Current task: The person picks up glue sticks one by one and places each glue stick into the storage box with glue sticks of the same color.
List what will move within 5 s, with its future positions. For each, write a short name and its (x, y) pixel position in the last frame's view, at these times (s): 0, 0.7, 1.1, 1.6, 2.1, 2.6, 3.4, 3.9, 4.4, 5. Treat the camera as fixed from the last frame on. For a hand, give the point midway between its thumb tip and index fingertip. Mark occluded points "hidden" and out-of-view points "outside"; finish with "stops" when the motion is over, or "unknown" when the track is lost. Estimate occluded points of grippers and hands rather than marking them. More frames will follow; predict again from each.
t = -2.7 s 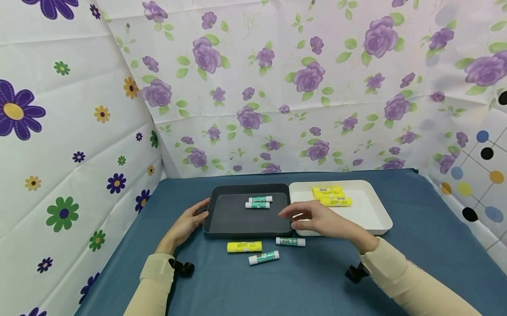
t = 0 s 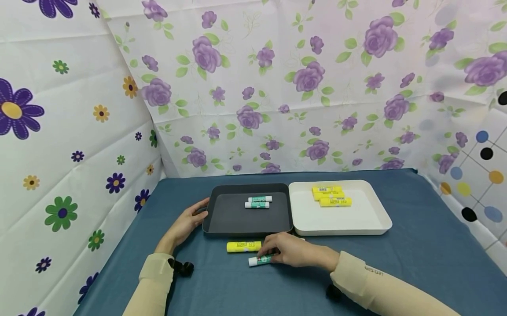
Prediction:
green and white glue stick: (263, 260) (264, 255) (263, 246) (264, 230) (263, 211) (261, 199) (255, 197) (256, 204) (257, 208) (257, 209)
right hand: (260, 257) (260, 252) (260, 243) (260, 227) (259, 209) (258, 198) (251, 194) (252, 200) (254, 206) (256, 205)

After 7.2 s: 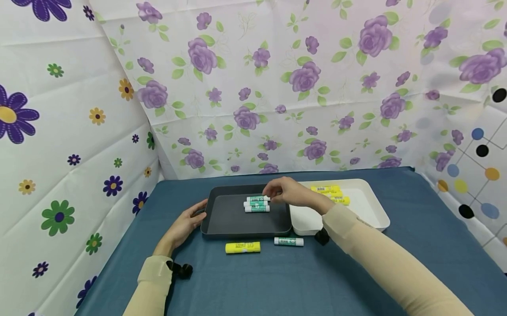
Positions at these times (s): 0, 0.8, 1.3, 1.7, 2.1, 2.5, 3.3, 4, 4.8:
right hand: (264, 197) (261, 210) (255, 221) (251, 231) (249, 237) (247, 240) (245, 246) (245, 250) (248, 253)

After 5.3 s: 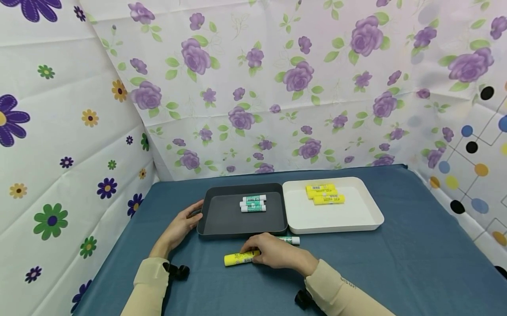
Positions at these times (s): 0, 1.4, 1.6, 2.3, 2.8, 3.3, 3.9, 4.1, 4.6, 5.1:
yellow glue stick: (242, 258) (260, 228) (267, 218) (293, 200) (313, 197) (324, 200) (326, 203) stops
right hand: (243, 255) (260, 224) (267, 215) (292, 197) (312, 193) (322, 196) (325, 200) stops

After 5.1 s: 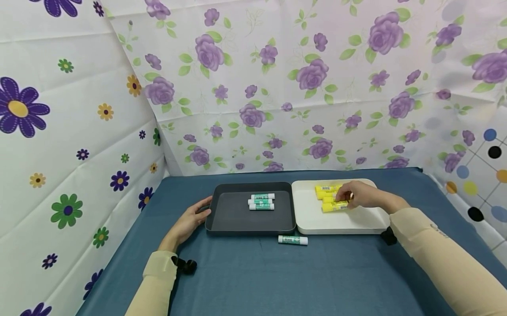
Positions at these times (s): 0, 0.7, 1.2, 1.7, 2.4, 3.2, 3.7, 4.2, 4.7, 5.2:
green and white glue stick: (293, 240) (293, 240) (293, 240) (293, 240) (293, 240) (293, 240) (293, 240) (293, 239) (294, 246) (297, 253)
right hand: (335, 204) (336, 205) (337, 204) (334, 201) (317, 204) (304, 230) (297, 238) (291, 244) (291, 247) (291, 250)

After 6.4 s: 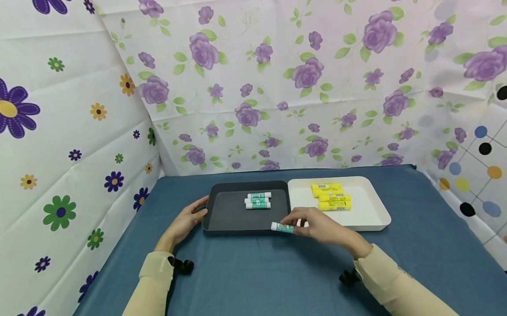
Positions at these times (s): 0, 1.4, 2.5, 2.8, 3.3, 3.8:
green and white glue stick: (286, 228) (259, 202) (256, 202) (257, 207) (258, 210) hidden
right hand: (281, 226) (260, 200) (254, 200) (254, 204) (257, 205) unknown

